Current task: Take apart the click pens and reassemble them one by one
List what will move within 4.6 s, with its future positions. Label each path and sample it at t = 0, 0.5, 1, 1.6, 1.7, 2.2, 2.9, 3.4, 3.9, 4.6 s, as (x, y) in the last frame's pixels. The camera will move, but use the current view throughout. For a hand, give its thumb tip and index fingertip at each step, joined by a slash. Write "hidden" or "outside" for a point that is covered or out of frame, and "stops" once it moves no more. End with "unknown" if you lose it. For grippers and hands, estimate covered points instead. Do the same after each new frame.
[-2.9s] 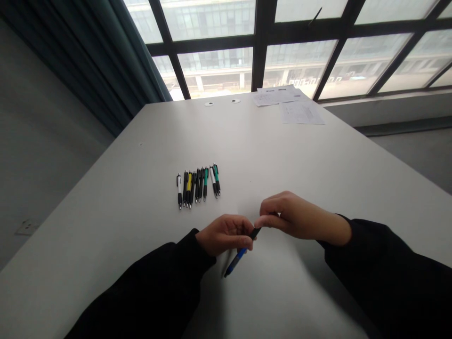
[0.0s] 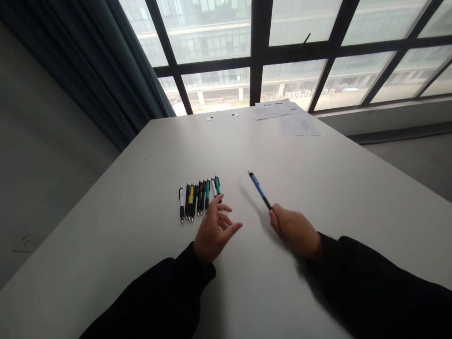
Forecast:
blue click pen: (261, 191) (303, 180) stops
left hand: (241, 223)/(224, 196) (242, 227)/(241, 219) (241, 228)/(241, 221) (242, 228)/(241, 224) (242, 229)/(241, 224) (241, 229)/(242, 228) (227, 209)/(218, 192) (221, 209)/(221, 194) (221, 208)/(222, 198) (216, 208)/(221, 198)
right hand: (271, 214)/(275, 219) (312, 194)/(318, 200) (311, 194)/(318, 201) stops

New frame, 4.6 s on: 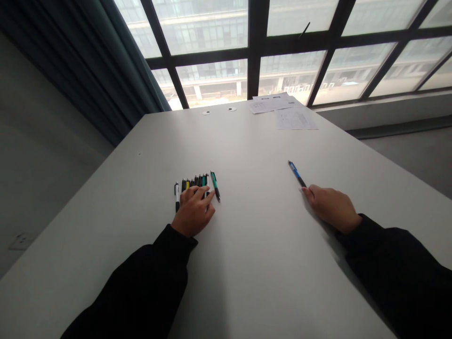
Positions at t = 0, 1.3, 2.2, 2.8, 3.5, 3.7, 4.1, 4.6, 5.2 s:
green click pen: (215, 186) (253, 202) (254, 201) (258, 198) (259, 200) (258, 202) (257, 203) (255, 203) (254, 205)
left hand: (210, 203)/(216, 193) (231, 214)/(232, 211) (228, 209)/(228, 203) (228, 204)/(228, 198) (230, 204)/(229, 206) (229, 205)/(229, 210) (227, 204)/(227, 215) (225, 201)/(224, 217) (223, 202)/(222, 221)
right hand: (304, 191)/(312, 198) (278, 203)/(279, 199) (285, 204)/(279, 198) (289, 200)/(288, 195) (289, 199)/(287, 203) (288, 199)/(287, 205) (289, 201)/(285, 206) (285, 207)/(281, 205) (284, 206)/(282, 211)

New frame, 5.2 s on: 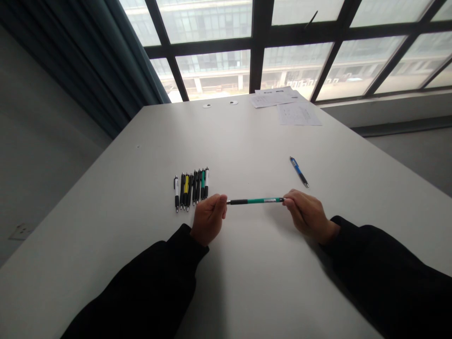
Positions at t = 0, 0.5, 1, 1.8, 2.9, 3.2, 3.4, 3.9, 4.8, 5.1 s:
green click pen: (255, 201) (255, 203) (259, 198) (255, 194) (252, 213) (244, 211) (242, 215) (237, 216) stops
left hand: (224, 196)/(222, 216) (224, 198)/(223, 221) (229, 200)/(231, 208) (230, 196)/(231, 190) (249, 217)/(252, 215) (254, 218)/(261, 207) (257, 220)/(257, 209) (254, 219)/(248, 218) stops
right hand: (286, 202)/(284, 207) (287, 202)/(286, 209) (289, 200)/(285, 203) (283, 203)/(280, 199) (280, 211)/(277, 216) (265, 211)/(273, 219) (266, 211)/(274, 224) (262, 217)/(263, 215) (263, 216)/(261, 216) (262, 216)/(257, 209)

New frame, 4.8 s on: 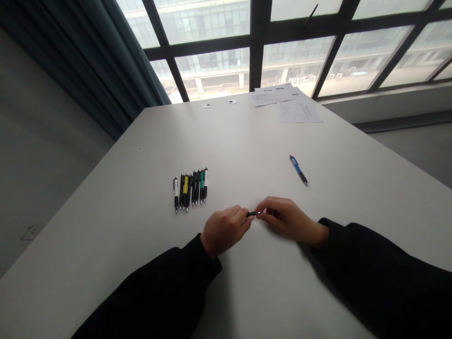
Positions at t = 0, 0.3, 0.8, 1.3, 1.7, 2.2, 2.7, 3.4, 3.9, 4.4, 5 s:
green click pen: (233, 218) (233, 218) (232, 218) (224, 217) (225, 218) stops
small metal spring: hidden hidden hidden hidden hidden (257, 218) (268, 206) stops
left hand: (251, 218)/(245, 218) (251, 218)/(245, 219) (252, 218)/(243, 219) (243, 215)/(244, 219) (246, 216)/(245, 219) (254, 220)/(241, 225) stops
right hand: (260, 216)/(258, 216) (258, 216)/(254, 208) (261, 216)/(260, 215) (265, 212)/(259, 210) (263, 211)/(255, 206) (263, 221)/(259, 219) (274, 213)/(278, 215) (272, 213)/(276, 215) (272, 213)/(275, 216) (276, 217)/(269, 205) (278, 218)/(266, 207)

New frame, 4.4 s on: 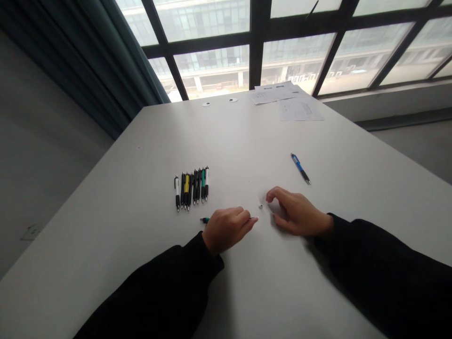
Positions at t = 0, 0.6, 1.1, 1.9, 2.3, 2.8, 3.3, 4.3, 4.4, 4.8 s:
green click pen: (225, 219) (225, 220) (226, 220) (230, 223) (232, 224) (236, 215) (253, 220) stops
small metal spring: (269, 207) (269, 207) (269, 207) (269, 207) (269, 207) (269, 207) (269, 207) (267, 218) (267, 218) (266, 222)
thin ink refill: hidden hidden hidden (261, 240) (261, 249) (285, 217) (287, 215) (287, 211) stops
left hand: (255, 220)/(243, 224) (255, 220)/(243, 224) (256, 220)/(244, 224) (269, 251)/(241, 239) (267, 262)/(241, 242) (258, 233)/(268, 228) (266, 249)/(267, 235) (270, 265)/(271, 223) (271, 266)/(273, 220) (269, 264)/(272, 224)
right hand: (278, 215)/(270, 204) (280, 216)/(267, 205) (277, 214)/(268, 205) (269, 245)/(256, 237) (271, 259)/(261, 255) (294, 231)/(281, 225) (293, 226)/(282, 225) (290, 214)/(297, 219) stops

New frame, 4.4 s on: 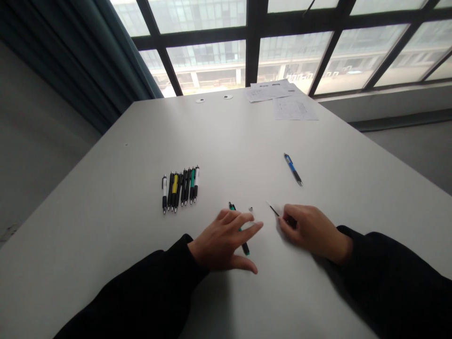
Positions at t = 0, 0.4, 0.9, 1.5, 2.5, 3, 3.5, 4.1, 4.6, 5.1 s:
left hand: (258, 276)/(262, 226) (257, 273)/(262, 230) (256, 276)/(263, 232) (256, 271)/(257, 215) (220, 205)/(206, 217) (247, 247)/(246, 226) (247, 243)/(238, 230) (241, 230)/(243, 232) (240, 235)/(253, 241) (240, 229)/(248, 232)
right hand: (281, 219)/(289, 225) (281, 219)/(288, 224) (279, 220)/(287, 226) (277, 219)/(290, 229) (281, 214)/(296, 224) (281, 215)/(296, 224) (280, 215)/(295, 224) (280, 215)/(295, 224) (280, 217)/(287, 223) (288, 225)/(273, 223)

